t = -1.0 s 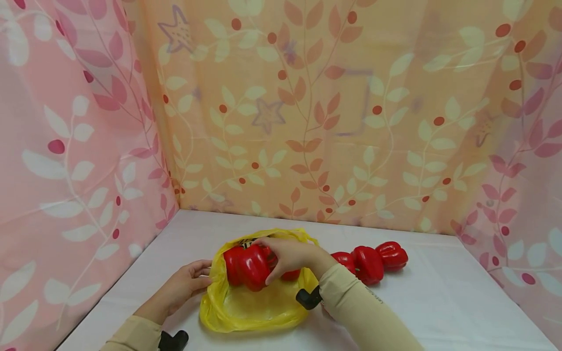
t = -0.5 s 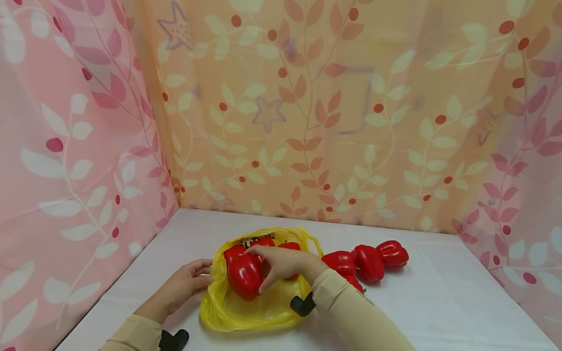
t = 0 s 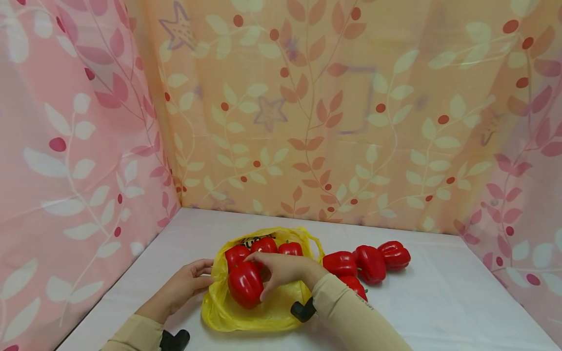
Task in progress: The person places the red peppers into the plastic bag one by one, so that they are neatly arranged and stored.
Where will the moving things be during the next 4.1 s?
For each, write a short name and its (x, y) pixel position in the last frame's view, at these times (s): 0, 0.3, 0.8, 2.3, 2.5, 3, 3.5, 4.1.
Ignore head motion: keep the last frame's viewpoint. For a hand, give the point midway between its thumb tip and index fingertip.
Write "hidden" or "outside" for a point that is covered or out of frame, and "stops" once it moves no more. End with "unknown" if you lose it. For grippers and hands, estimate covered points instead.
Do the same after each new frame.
red bell pepper: (246, 285) (246, 290) (246, 296) (242, 297) stops
right hand: (250, 282) (250, 287) (251, 293) (251, 286) (254, 283) (264, 272) (278, 262) (301, 253)

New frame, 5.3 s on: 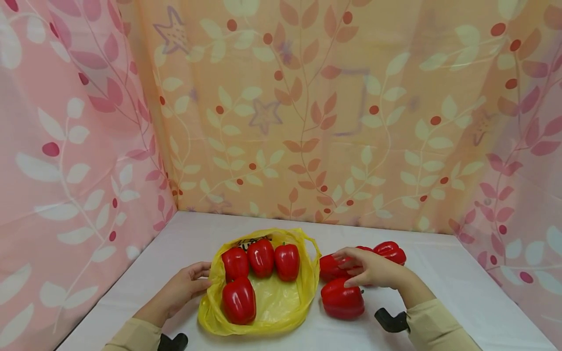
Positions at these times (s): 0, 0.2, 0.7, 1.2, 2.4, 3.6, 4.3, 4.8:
red bell pepper: (342, 298) (342, 298) (342, 298) (342, 298) (330, 303) (328, 303) stops
right hand: (339, 272) (344, 276) (351, 284) (351, 290) (342, 291) (333, 303) (329, 301) (329, 300)

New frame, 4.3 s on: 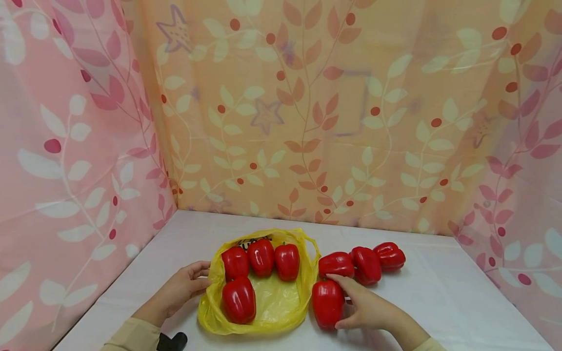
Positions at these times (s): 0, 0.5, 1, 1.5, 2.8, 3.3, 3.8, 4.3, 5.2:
red bell pepper: (328, 302) (327, 301) (329, 300) (332, 291) (304, 264) (287, 267) (274, 277) (268, 283) (264, 289)
right hand: (329, 301) (329, 300) (331, 301) (335, 292) (305, 264) (288, 268) (276, 277) (270, 283) (266, 290)

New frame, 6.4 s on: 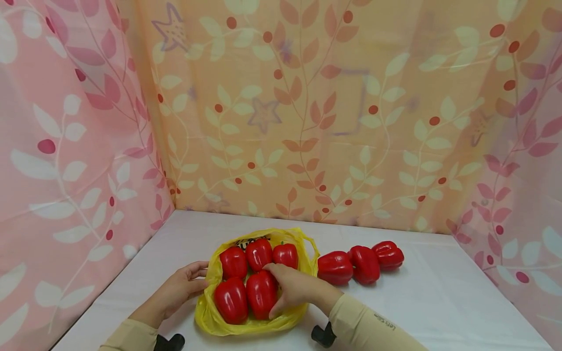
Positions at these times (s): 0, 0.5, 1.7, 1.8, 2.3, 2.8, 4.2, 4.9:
right hand: (264, 294) (268, 285) (318, 253) (322, 253) (335, 260) (339, 265) (331, 268) (340, 269)

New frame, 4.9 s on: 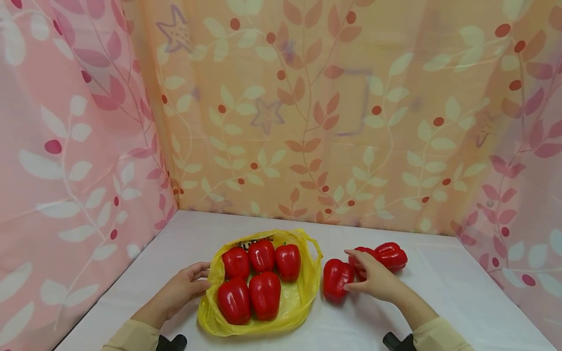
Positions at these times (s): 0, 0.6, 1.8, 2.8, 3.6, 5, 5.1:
red bell pepper: (338, 280) (338, 280) (337, 279) (341, 265) (316, 261) (293, 278) (293, 279)
right hand: (343, 270) (340, 280) (339, 280) (343, 267) (318, 262) (293, 280) (293, 280)

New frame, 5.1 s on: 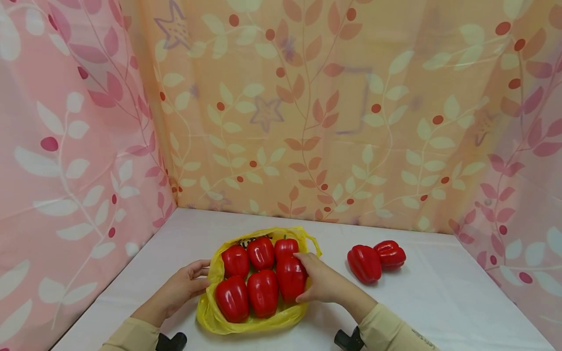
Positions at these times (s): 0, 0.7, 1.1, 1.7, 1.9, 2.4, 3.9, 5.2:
red bell pepper: (292, 277) (292, 287) stops
right hand: (292, 278) (294, 288) (292, 290) (293, 287) (294, 286) (300, 276) (353, 250) (363, 259)

